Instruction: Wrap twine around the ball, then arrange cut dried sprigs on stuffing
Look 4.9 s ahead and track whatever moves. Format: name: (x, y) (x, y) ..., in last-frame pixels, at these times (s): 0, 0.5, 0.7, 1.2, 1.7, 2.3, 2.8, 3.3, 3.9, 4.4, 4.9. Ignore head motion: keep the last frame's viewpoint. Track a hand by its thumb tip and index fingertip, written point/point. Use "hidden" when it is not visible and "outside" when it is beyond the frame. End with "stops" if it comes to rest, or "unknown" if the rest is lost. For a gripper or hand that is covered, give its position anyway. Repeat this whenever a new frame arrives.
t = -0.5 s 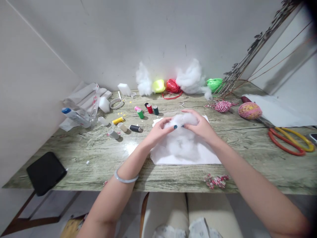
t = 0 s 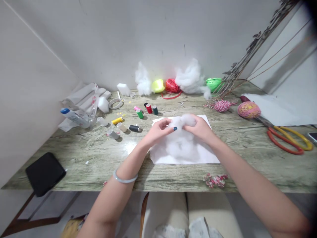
white fluffy stuffing: (180, 136) (179, 136) (180, 133) (179, 138) (179, 139) (179, 135) (180, 136) (184, 124) (187, 137) (184, 141) (184, 141)
left hand: (176, 128)/(176, 125) (166, 123)/(165, 121) (166, 120)/(164, 118) (175, 127)/(173, 121) (171, 124)/(170, 122) (169, 121)/(168, 116) (168, 120)/(165, 116) (168, 126)/(171, 118) (174, 135)/(173, 122) (172, 127)/(169, 125) (173, 125)/(171, 122)
right hand: (181, 127)/(181, 119) (187, 123)/(187, 118) (187, 119)/(189, 114) (181, 124)/(179, 119) (183, 124)/(182, 123) (186, 118)/(186, 111) (194, 123)/(194, 114) (202, 109)/(196, 113) (192, 122)/(191, 117) (185, 125)/(183, 124) (182, 125)/(180, 114)

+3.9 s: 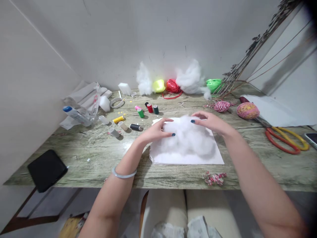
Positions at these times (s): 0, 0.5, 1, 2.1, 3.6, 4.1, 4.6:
left hand: (174, 134)/(174, 122) (172, 126)/(169, 124) (173, 124)/(171, 121) (171, 122)/(169, 124) (171, 131)/(169, 131) (173, 125)/(172, 117) (176, 129)/(180, 124)
right hand: (192, 121)/(191, 117) (185, 124)/(183, 123) (182, 124)/(180, 113) (192, 115)/(192, 114) (189, 121)/(188, 118) (194, 112)/(193, 108) (192, 127)/(193, 120)

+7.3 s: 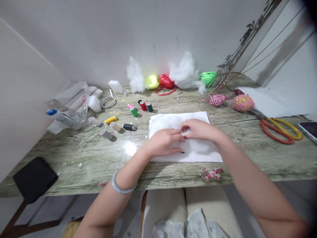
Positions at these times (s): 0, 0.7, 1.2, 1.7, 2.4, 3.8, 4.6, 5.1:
left hand: (183, 150)/(183, 143) (172, 128)/(175, 126) (183, 141)/(186, 128) (191, 157)/(192, 150) (171, 116)/(177, 112) (193, 121)/(196, 117) (195, 123)/(197, 117) (186, 118)/(188, 120)
right hand: (184, 136)/(181, 134) (196, 112)/(195, 109) (192, 117)/(192, 117) (196, 115)/(193, 113) (208, 115)/(207, 114) (206, 124)/(203, 119) (206, 123)/(202, 117) (208, 122)/(207, 121)

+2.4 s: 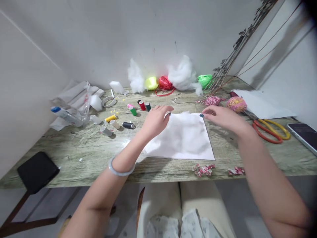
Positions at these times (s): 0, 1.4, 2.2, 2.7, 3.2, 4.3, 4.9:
white fluffy stuffing: (181, 134) (181, 135) (181, 136) (182, 135) (182, 135) (175, 134) (174, 134)
left hand: (167, 116)/(173, 112) (189, 121)/(191, 117) (190, 122)/(192, 117) (182, 118)/(184, 120) (188, 140)/(193, 138) (157, 145)/(160, 141) (174, 139)/(176, 125)
right hand: (202, 116)/(202, 115) (200, 124)/(198, 119) (200, 123)/(197, 117) (203, 122)/(201, 121) (206, 133)/(202, 130) (190, 149)/(183, 136) (175, 137)/(175, 124)

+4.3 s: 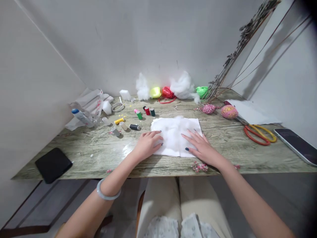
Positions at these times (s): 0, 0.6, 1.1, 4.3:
left hand: (160, 144)/(162, 141) (175, 140)/(177, 128) (149, 126)/(151, 123) (149, 125)/(149, 120)
right hand: (189, 148)/(183, 137) (176, 138)/(176, 127) (204, 123)/(201, 120) (226, 59)/(229, 58)

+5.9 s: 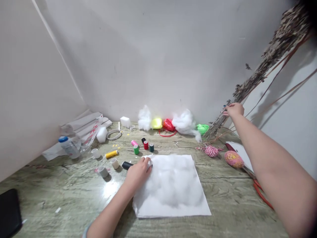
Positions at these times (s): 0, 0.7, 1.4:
left hand: (149, 167)/(150, 162) (162, 153)/(165, 148) (203, 126)/(203, 126)

